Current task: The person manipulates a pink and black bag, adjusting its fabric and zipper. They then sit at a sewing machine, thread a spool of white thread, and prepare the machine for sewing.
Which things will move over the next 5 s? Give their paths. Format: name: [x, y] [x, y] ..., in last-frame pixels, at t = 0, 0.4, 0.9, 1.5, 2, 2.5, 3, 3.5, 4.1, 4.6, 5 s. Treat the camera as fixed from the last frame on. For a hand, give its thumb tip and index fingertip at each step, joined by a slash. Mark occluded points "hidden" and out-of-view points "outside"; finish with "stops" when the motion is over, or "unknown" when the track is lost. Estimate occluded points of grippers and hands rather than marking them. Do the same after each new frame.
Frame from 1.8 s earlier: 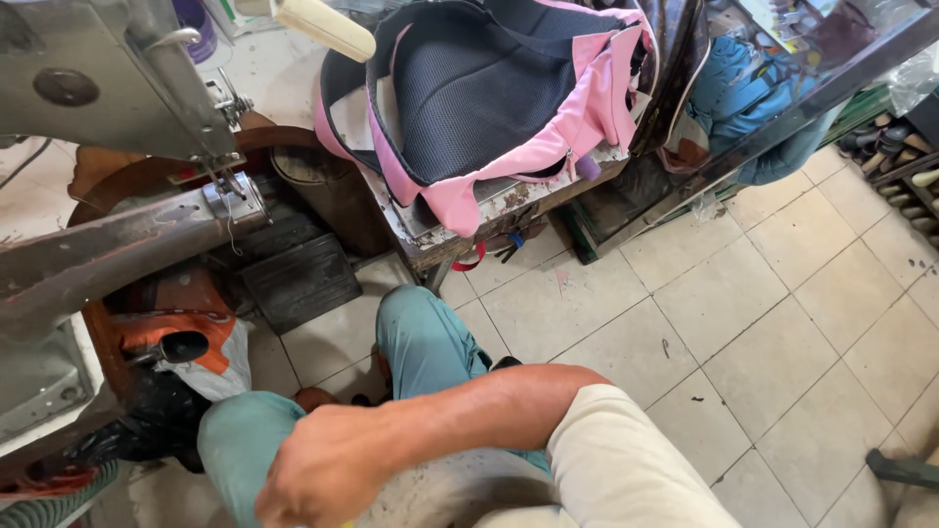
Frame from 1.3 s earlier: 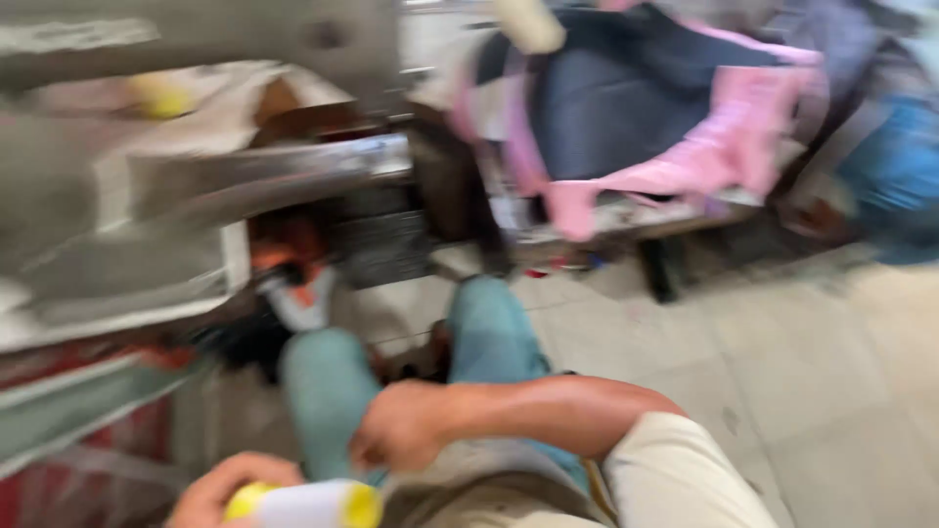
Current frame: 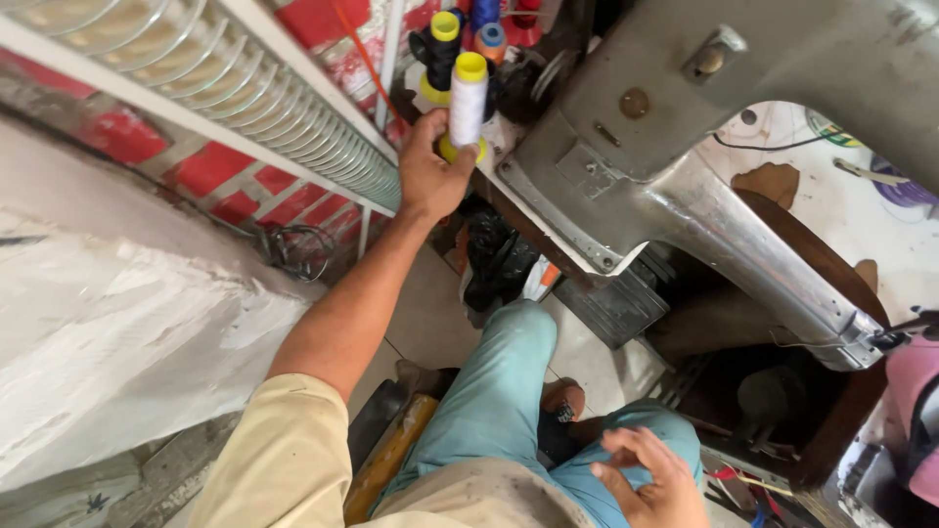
white thread spool with yellow ends: [467, 107] [452, 94] stops
round purple bobbin container: [902, 180] hidden hidden hidden hidden [851, 403] [665, 519] outside stops
left hand: [471, 146]/[453, 115] [464, 132]/[437, 99] [483, 186]/[437, 160] [528, 406]/[524, 351] [529, 400]/[526, 351] [524, 413]/[529, 359] [652, 500]/[669, 499] [626, 517]/[639, 511] [628, 502]/[652, 506] [627, 503]/[646, 505] [629, 514]/[640, 511]
right hand: [592, 468]/[600, 444] [617, 451]/[630, 434] [681, 408]/[695, 389] [930, 271]/[926, 277] [878, 246]/[886, 244] [813, 435]/[840, 439] outside outside stops

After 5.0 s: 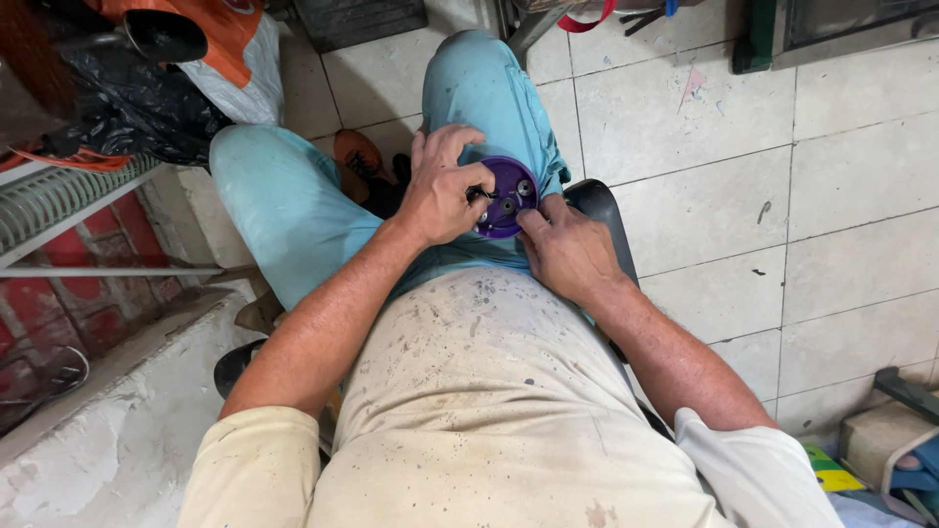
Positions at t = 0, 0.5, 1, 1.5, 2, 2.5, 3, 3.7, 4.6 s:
round purple bobbin container: [503, 197] [502, 194] [494, 188] hidden outside outside outside outside hidden
small dark metal bobbin: [477, 194] [479, 204] [354, 212] [295, 254] [303, 261] [296, 261] [286, 281] [363, 361] hidden
left hand: [485, 199]/[483, 190] [484, 203]/[477, 206] [391, 217]/[370, 193] [319, 251]/[313, 240] [319, 248]/[303, 250] [308, 246]/[295, 254] [292, 263]/[284, 280] [366, 346]/[361, 365] [593, 403]/[591, 409]
right hand: [522, 232]/[526, 221] [525, 236]/[527, 218] [537, 233]/[533, 218] outside outside outside unknown

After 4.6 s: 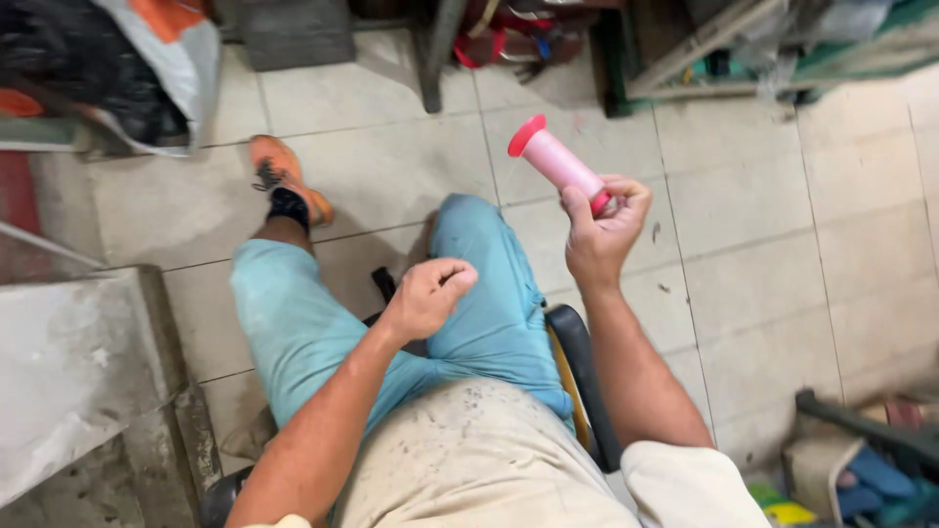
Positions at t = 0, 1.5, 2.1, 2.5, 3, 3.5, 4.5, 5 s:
pink thread spool with red ends: [559, 164] [518, 227] [521, 234] stops
left hand: [473, 271]/[474, 287] [519, 227]/[516, 234] [516, 237]/[515, 238] [515, 235]/[514, 239] [514, 254]/[509, 259] [566, 241]/[566, 246] [321, 264]/[326, 278] [241, 160]/[281, 143]
right hand: [572, 181]/[613, 188] [530, 217]/[533, 213] [509, 223]/[547, 218] [535, 217]/[550, 218] [595, 205]/[596, 204] [610, 221]/[598, 200] [588, 192]/[588, 193] unknown

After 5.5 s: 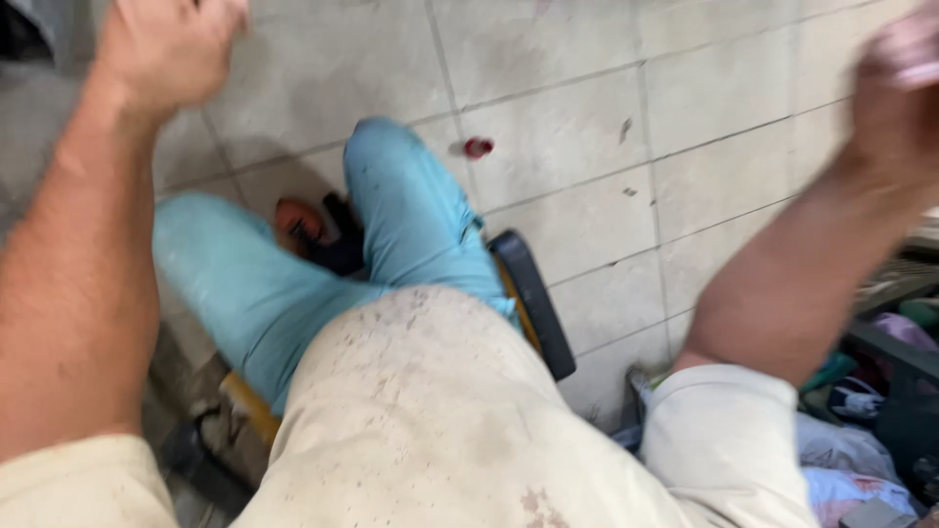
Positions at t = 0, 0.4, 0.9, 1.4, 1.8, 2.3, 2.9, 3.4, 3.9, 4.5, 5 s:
pink thread spool with red ends: [477, 148] [477, 148] [477, 148] [484, 136] [475, 123] [482, 73] [502, 137] [490, 126] [462, 102] hidden hidden
left hand: [244, 16]/[217, 54] [282, 111]/[275, 88] [226, 257]/[228, 247] [244, 260]/[229, 258] [363, 119]/[355, 112] [441, 57]/[443, 69] [191, 132]/[197, 147] [270, 100]/[271, 103] [267, 43]/[276, 54] [175, 144]/[187, 159] [229, 149]/[232, 150]
right hand: [926, 63]/outside [566, 43]/[551, 12] [504, 148]/[508, 136] [476, 133]/[500, 124] [487, 118]/[493, 114] [506, 85]/[518, 72] [510, 134]/[515, 137] [460, 69]/[469, 61] [362, 13]/[360, 10] [558, 47]/[557, 49] [254, 167]/[222, 121]

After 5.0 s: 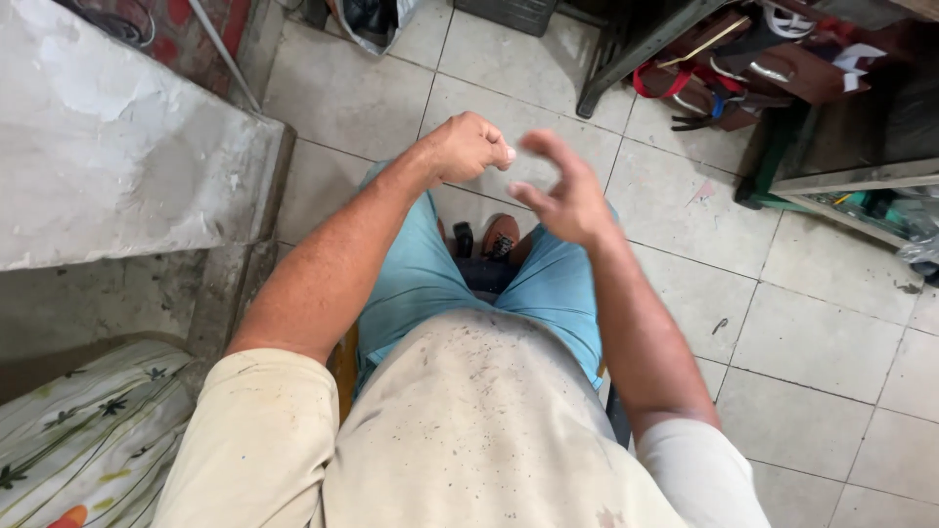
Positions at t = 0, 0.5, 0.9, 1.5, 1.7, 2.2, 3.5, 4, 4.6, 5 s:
small dark metal bobbin: hidden hidden hidden [494, 184] [506, 191] [523, 204] [534, 220] [517, 216] [518, 217] [526, 220]
left hand: [508, 161]/[507, 162] [500, 156]/[500, 161] [515, 163]/[515, 169] [497, 197]/[503, 177] [515, 200]/[517, 184] [536, 222]/[527, 196] [524, 227]/[532, 210] [513, 227]/[515, 214] [514, 223]/[517, 213] [519, 223]/[529, 205]
right hand: [520, 182]/[530, 143] [558, 168]/[555, 163] [514, 175]/[519, 168] [563, 195]/[564, 192] [559, 207]/[557, 202] [548, 225]/[551, 217] [545, 189]/[550, 194] [506, 249]/[509, 249] [508, 250]/[511, 252] [527, 231]/[532, 230]

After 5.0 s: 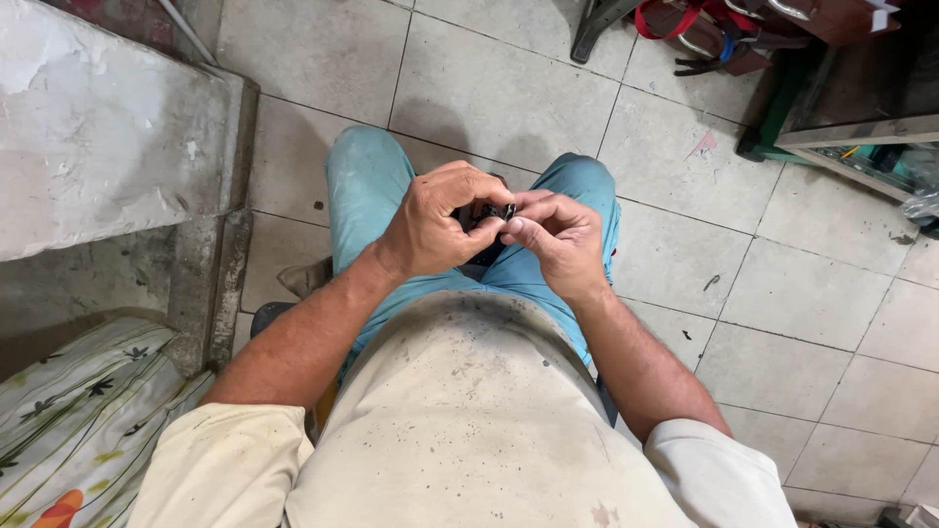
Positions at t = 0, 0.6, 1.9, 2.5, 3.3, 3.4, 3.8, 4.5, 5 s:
small dark metal bobbin: [508, 213] [520, 216] [514, 222] [517, 227] [502, 234] [504, 237] [499, 227] [492, 215] [496, 227]
left hand: [499, 218]/[509, 200] [478, 194]/[472, 165] [484, 224]/[489, 206] [518, 231]/[525, 222] [506, 240]/[508, 223] [508, 243]/[511, 226] [502, 233]/[500, 212] [496, 222]/[492, 204] [499, 235]/[495, 216]
right hand: [509, 223]/[514, 221] [515, 226]/[522, 226] [519, 233]/[524, 232] [529, 231]/[530, 230] [514, 230]/[518, 230] [512, 219]/[516, 218] [508, 224]/[516, 198] [533, 226]/[537, 232] [502, 234]/[514, 166]

